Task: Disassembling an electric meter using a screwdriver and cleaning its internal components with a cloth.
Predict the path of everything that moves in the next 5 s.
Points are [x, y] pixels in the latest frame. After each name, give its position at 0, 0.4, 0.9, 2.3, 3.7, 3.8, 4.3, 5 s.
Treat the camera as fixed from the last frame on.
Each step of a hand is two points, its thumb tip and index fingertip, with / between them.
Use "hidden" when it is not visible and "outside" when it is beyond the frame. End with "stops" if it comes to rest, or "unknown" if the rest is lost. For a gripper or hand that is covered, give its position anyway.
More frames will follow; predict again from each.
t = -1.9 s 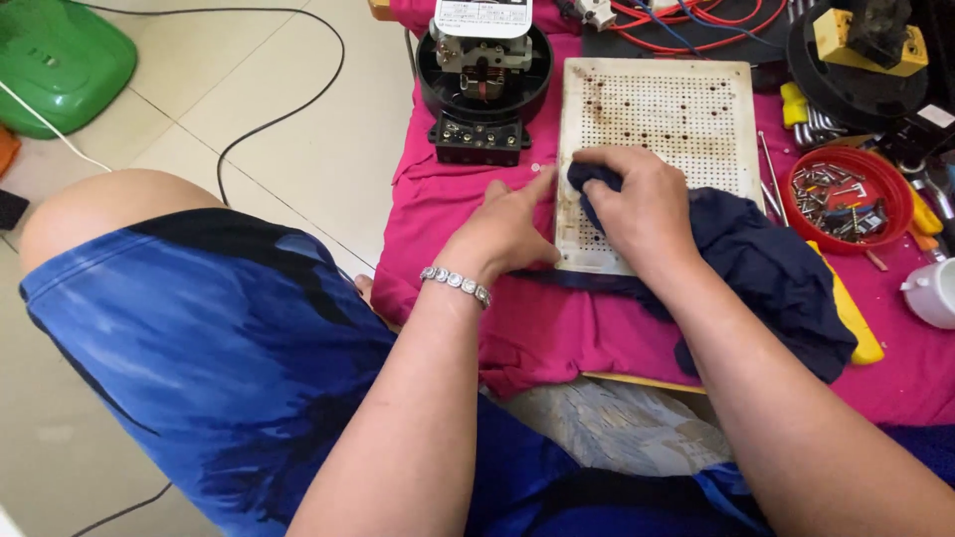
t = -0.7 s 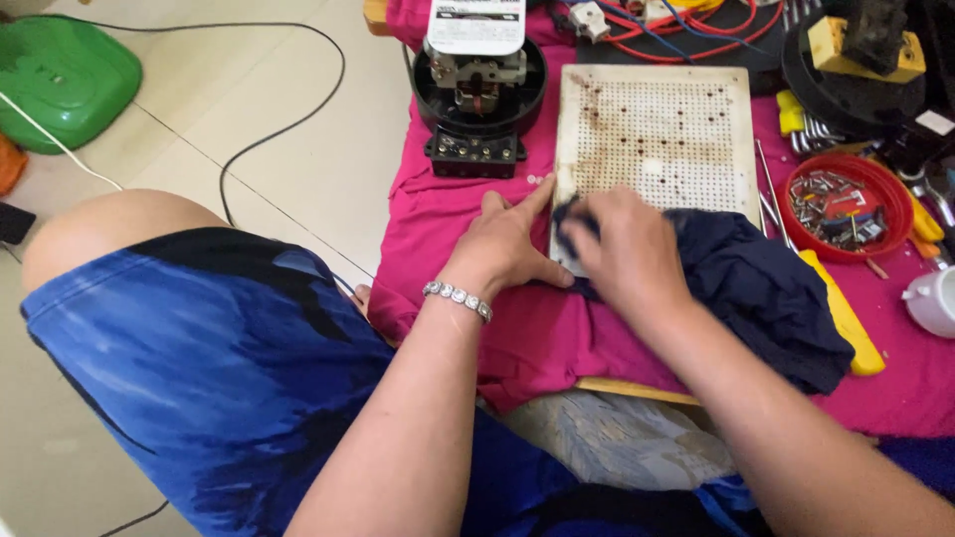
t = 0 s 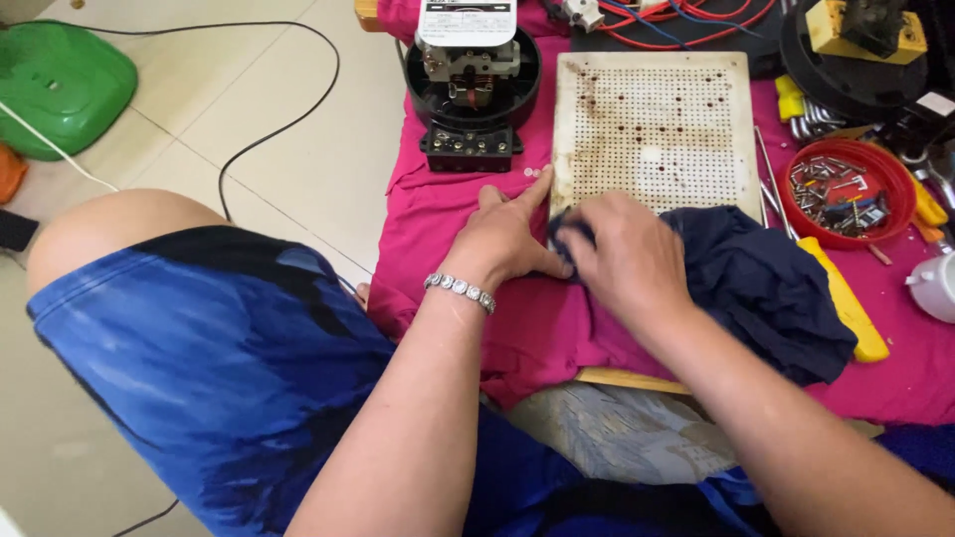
dark navy cloth: [754, 286] [751, 293] [784, 294] [836, 307] [779, 330] [774, 332] [768, 327] [821, 320]
left hand: [564, 276]/[548, 174] [562, 276]/[548, 173] [568, 278]/[548, 168] [559, 278]/[551, 163] [561, 228]/[531, 161] [560, 227]/[529, 162] stops
right hand: [569, 233]/[572, 222] [566, 243]/[571, 230] [622, 247]/[627, 236] [701, 266]/[712, 257] [575, 270]/[576, 259] [567, 271]/[567, 259] [555, 270]/[558, 256] [649, 265]/[657, 253]

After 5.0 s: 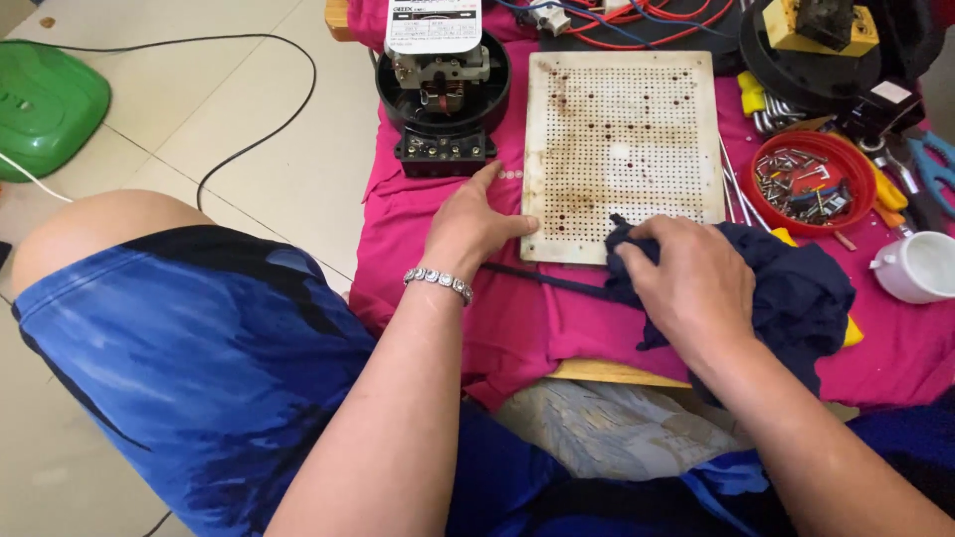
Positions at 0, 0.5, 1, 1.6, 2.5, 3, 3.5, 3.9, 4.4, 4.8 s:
cream perforated plastic board: [622, 154] [618, 154] [618, 154] [588, 126] [580, 117] [580, 121] [587, 122] [594, 127] [582, 123] [576, 114]
dark navy cloth: [783, 295] [797, 293] [724, 328] [781, 300] [764, 296] [765, 299] [774, 300] [726, 311] [718, 297] [766, 270]
left hand: [534, 228]/[498, 170] [533, 225]/[497, 169] [537, 207]/[517, 175] [511, 160]/[452, 155] [528, 184]/[532, 187] [531, 188]/[533, 191] [534, 190]/[543, 195] [540, 193]/[548, 199] [535, 193]/[546, 194] [526, 189]/[543, 192]
right hand: [622, 255]/[629, 244] [653, 252]/[662, 241] [697, 238]/[732, 227] [638, 240]/[651, 223] [595, 243]/[597, 222] [606, 242]/[605, 230] [622, 222]/[622, 210] [696, 143]/[701, 142] [691, 116]/[702, 107] [608, 182]/[610, 172]

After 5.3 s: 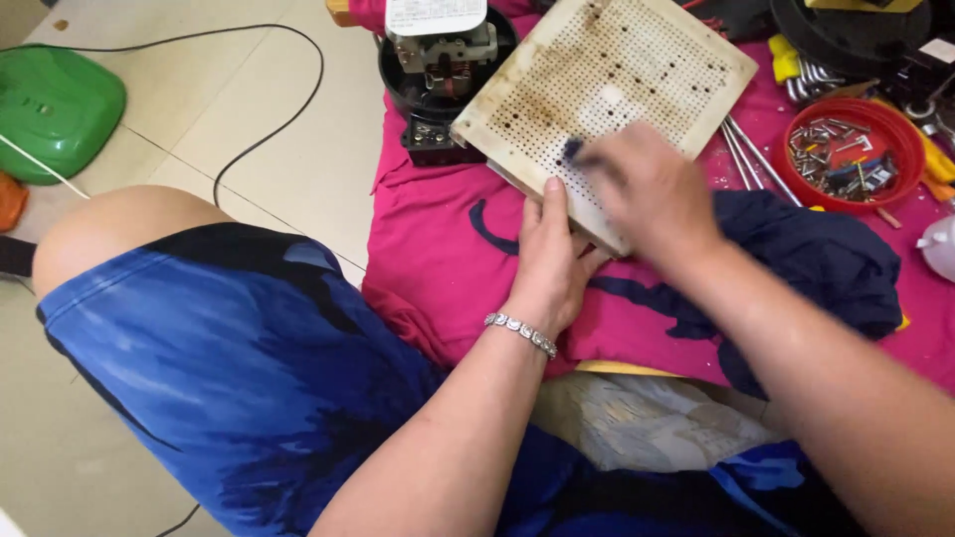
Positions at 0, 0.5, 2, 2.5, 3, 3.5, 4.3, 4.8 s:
cream perforated plastic board: [604, 104] [608, 97] [608, 111] [610, 119] [613, 125] [623, 121] [615, 108] [614, 110]
dark navy cloth: [806, 261] [800, 254] [742, 313] [747, 315] [738, 317] [786, 244] [772, 268] [776, 270]
left hand: [549, 182]/[570, 188] [553, 180]/[569, 181] [567, 187]/[584, 192] [568, 189]/[586, 193] [568, 193]/[585, 196] [533, 192]/[574, 184] [519, 184]/[552, 189] [519, 183]/[551, 190]
right hand: [595, 159]/[594, 153] [585, 151]/[583, 142] [648, 63]/[654, 39] [624, 80]/[625, 68] [612, 87]/[617, 78] [562, 109]/[576, 107] [544, 189]/[555, 179] [563, 198]/[577, 191]

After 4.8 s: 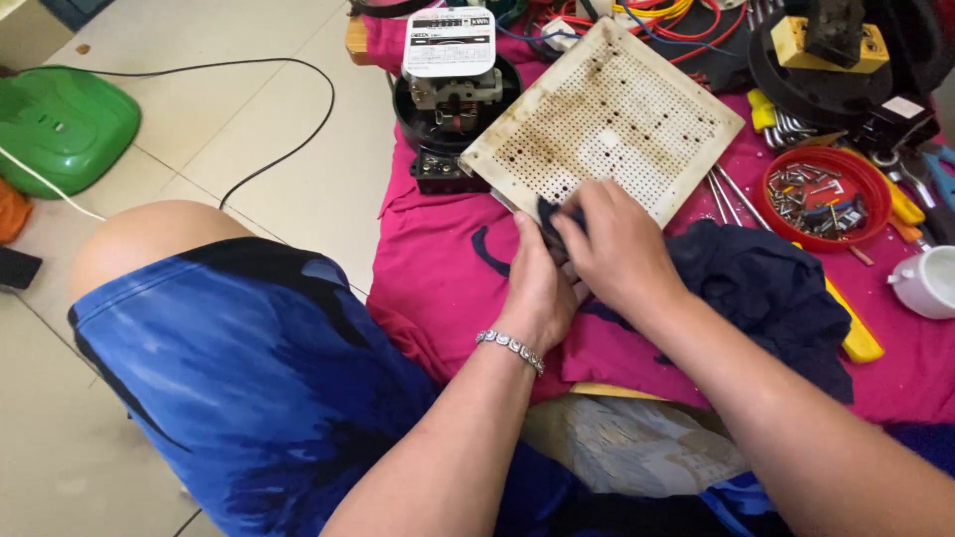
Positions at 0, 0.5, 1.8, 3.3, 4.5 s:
cream perforated plastic board: [603, 140] [603, 140] [596, 147] [586, 150] [580, 150]
dark navy cloth: [754, 291] [755, 291] [727, 321] [736, 297] [734, 317]
left hand: [514, 207]/[545, 213] [513, 207]/[545, 211] [582, 228]/[555, 224] [577, 236]/[550, 234] [573, 235]/[541, 236]
right hand: [556, 222]/[569, 215] [554, 208]/[569, 202] [711, 146]/[719, 149] [712, 104]/[716, 102] [697, 139]/[700, 135]

